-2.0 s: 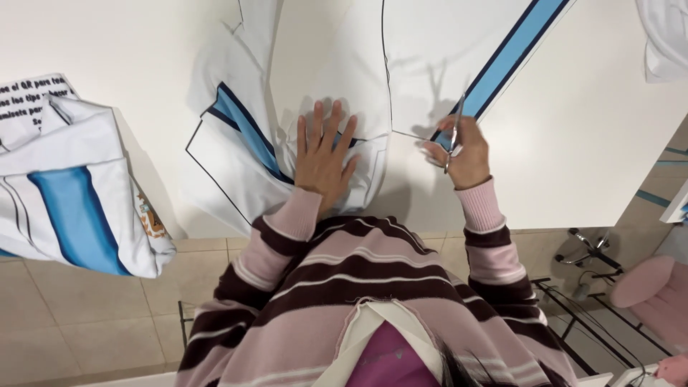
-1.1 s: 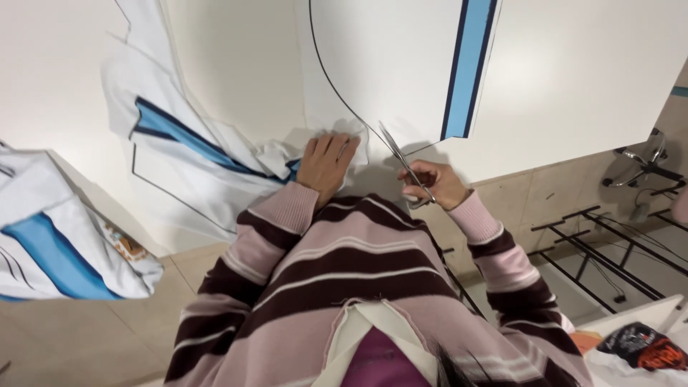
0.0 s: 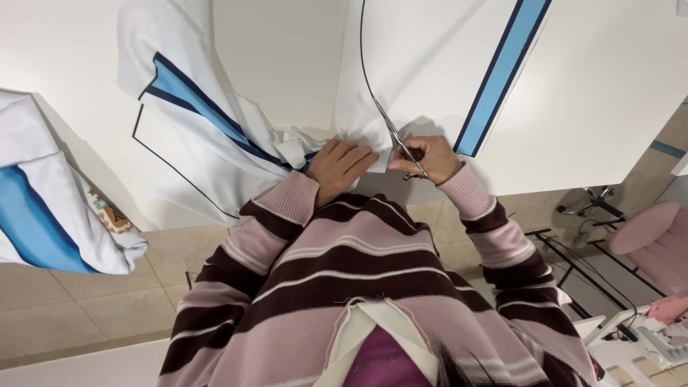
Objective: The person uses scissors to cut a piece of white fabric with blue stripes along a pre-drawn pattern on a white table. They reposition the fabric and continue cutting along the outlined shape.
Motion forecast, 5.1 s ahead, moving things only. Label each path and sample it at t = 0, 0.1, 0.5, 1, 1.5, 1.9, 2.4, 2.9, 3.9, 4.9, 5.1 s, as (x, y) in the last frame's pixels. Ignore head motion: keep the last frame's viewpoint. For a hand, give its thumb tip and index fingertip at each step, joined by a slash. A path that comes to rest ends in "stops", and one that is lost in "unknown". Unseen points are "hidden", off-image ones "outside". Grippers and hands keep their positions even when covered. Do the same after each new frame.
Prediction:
metal scissors: (400, 142) (400, 142) (400, 140) (393, 128) (393, 126) (394, 127) (388, 114) (387, 115) (442, 133) (400, 173) (393, 164)
white fabric with blue stripe and black outline: (430, 56) (429, 56) (431, 54) (431, 51) (432, 49) (432, 48) (434, 46) (432, 46) (431, 22) (447, 66) (444, 64)
left hand: (358, 167)/(374, 152) (359, 166)/(374, 152) (358, 165)/(375, 152) (360, 164)/(375, 153) (362, 164)/(377, 152) (362, 165)/(379, 152) (363, 165)/(379, 154) (363, 164)/(380, 153) outside (358, 176)/(357, 165) (356, 179)/(361, 165)
right hand: (391, 166)/(398, 164) (391, 166)/(398, 164) (394, 167)/(401, 164) (385, 156)/(400, 158) (382, 154)/(400, 157) (384, 155)/(397, 158) (374, 142)/(388, 145) (374, 142)/(386, 147) (420, 146)/(451, 127) (395, 194)/(395, 188) (386, 183)/(388, 179)

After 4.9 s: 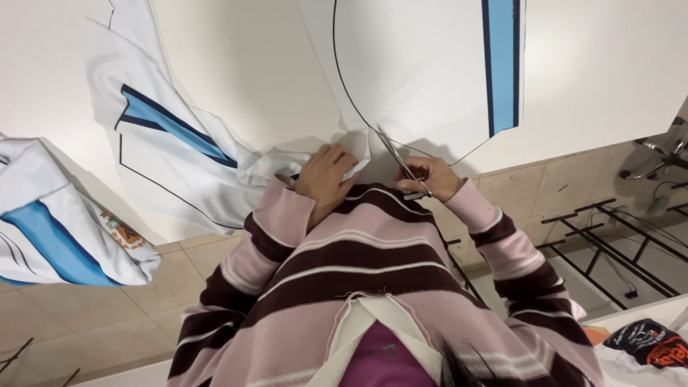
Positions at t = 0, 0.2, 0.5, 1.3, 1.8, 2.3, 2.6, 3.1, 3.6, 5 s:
metal scissors: (402, 163) (393, 156) (384, 145) (382, 143) (375, 133) (375, 133) (375, 130) (369, 118) (368, 117) (453, 112)
white fabric with blue stripe and black outline: (421, 45) (419, 44) (417, 49) (412, 49) (415, 47) (416, 46) (417, 44) (418, 41) (417, 41) (380, 17)
right hand: (400, 186)/(400, 180) (387, 176)/(392, 172) (379, 170)/(385, 167) (378, 171)/(386, 169) (367, 161)/(382, 163) (366, 160)/(378, 160) (368, 159)/(380, 160) (358, 145)/(370, 149) (357, 145)/(370, 150) (426, 125)/(469, 98)

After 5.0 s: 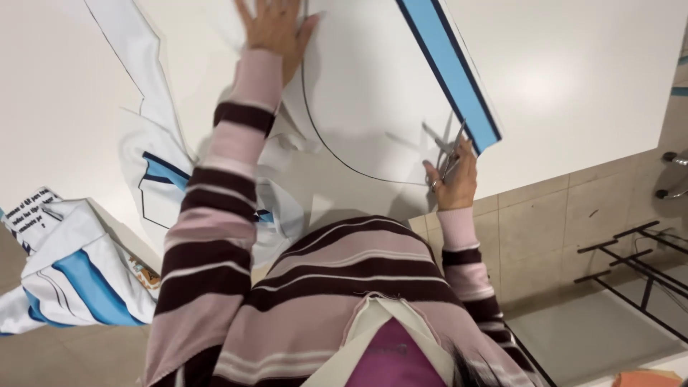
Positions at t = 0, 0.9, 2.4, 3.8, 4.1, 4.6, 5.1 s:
metal scissors: (449, 154) (388, 208) (378, 178) (369, 167) (362, 160) stops
white fabric with blue stripe and black outline: (378, 75) (402, 90) (394, 89) (395, 82) (396, 80) stops
right hand: (426, 166)/(463, 141) (383, 229)/(385, 221) (372, 202)/(384, 197) (362, 191)/(372, 189) (354, 185)/(366, 183) stops

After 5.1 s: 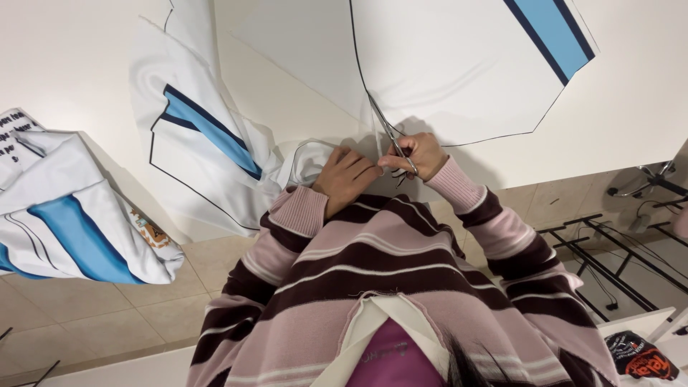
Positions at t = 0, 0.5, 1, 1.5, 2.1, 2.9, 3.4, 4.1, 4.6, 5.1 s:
metal scissors: (389, 133) (383, 126) (381, 125) (377, 116) (377, 114) (524, 110) (401, 167) (392, 142) (394, 140) (392, 128)
left hand: (368, 179)/(379, 169) (370, 179)/(379, 171) (369, 181)/(380, 173) (372, 183)/(382, 174) (352, 181)/(364, 169) (348, 150)/(342, 101) (363, 138)/(364, 130) (367, 143)/(364, 141) stops
right hand: (380, 161)/(391, 164) (371, 151)/(381, 155) (370, 152)/(380, 156) (363, 140)/(369, 146) (363, 140)/(371, 148) (489, 116)/(533, 98) (392, 186)/(392, 181) (380, 161)/(387, 160) (382, 163)/(391, 165) (379, 152)/(387, 155)

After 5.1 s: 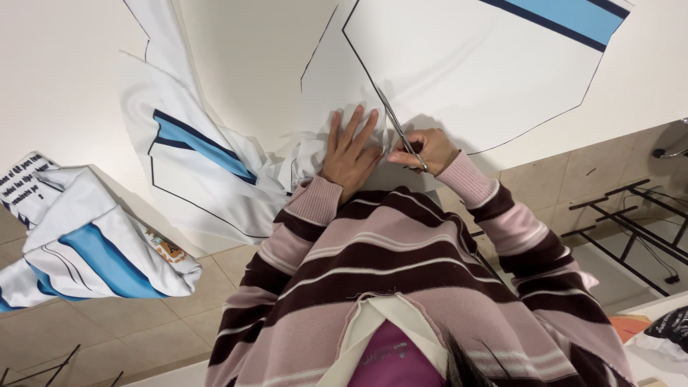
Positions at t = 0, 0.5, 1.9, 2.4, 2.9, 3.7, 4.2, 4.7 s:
metal scissors: (401, 132) (403, 132) (390, 108) (392, 107) (385, 99) (379, 89) (375, 81) (370, 68)
right hand: (390, 159)/(400, 160) (391, 158)/(404, 159) (381, 136)/(393, 140) (381, 135)/(396, 135) (376, 128)/(389, 131) (371, 120)/(388, 125) (365, 111)/(384, 116) (359, 99)/(375, 103)

